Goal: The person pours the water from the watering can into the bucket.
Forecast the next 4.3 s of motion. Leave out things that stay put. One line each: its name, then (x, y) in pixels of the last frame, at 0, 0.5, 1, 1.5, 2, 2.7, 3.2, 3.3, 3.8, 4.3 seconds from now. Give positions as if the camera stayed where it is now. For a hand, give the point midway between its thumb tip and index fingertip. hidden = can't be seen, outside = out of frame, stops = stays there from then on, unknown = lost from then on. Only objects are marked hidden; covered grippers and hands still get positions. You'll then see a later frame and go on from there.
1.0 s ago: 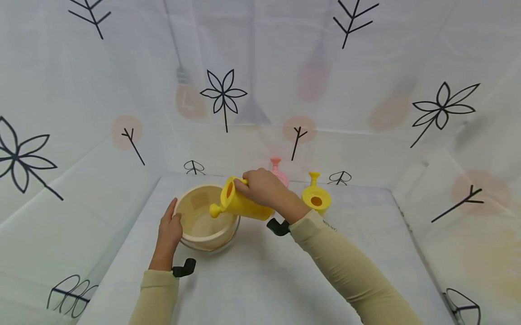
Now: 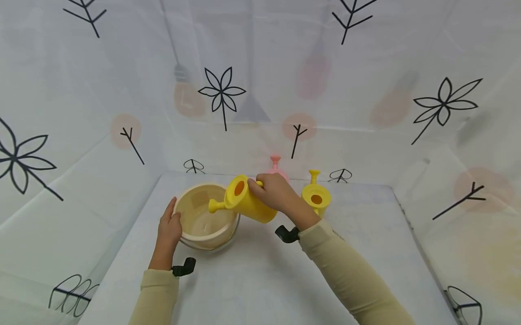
yellow watering can: (250, 200) (254, 202) (259, 205) (263, 208) (269, 212) (266, 207) (260, 202) (259, 202) (252, 200) (247, 198)
right hand: (262, 188) (271, 192) (279, 197) (285, 202) (295, 210) (292, 207) (282, 202) (280, 201) (271, 200) (263, 201)

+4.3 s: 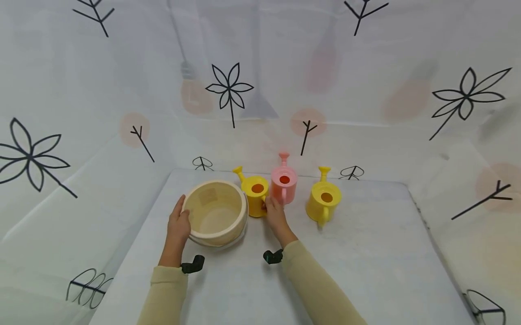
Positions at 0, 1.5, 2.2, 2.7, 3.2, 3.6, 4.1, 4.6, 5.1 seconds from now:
right hand: (272, 199) (271, 199) (285, 201) (291, 197) (293, 193) (292, 191) (290, 190) (289, 192) (291, 198)

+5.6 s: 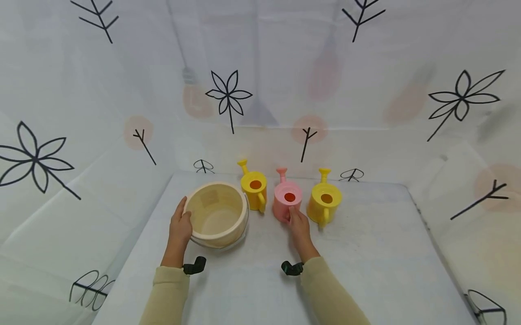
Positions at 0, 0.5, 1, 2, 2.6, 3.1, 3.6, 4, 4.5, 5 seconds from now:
pink watering can: (287, 200) (290, 206) (289, 209) (281, 210) (271, 211) (267, 211) (266, 209) stops
right hand: (296, 209) (303, 218) (309, 219) (306, 209) (296, 206) (288, 203) (283, 200) (281, 199) (277, 199) (276, 199)

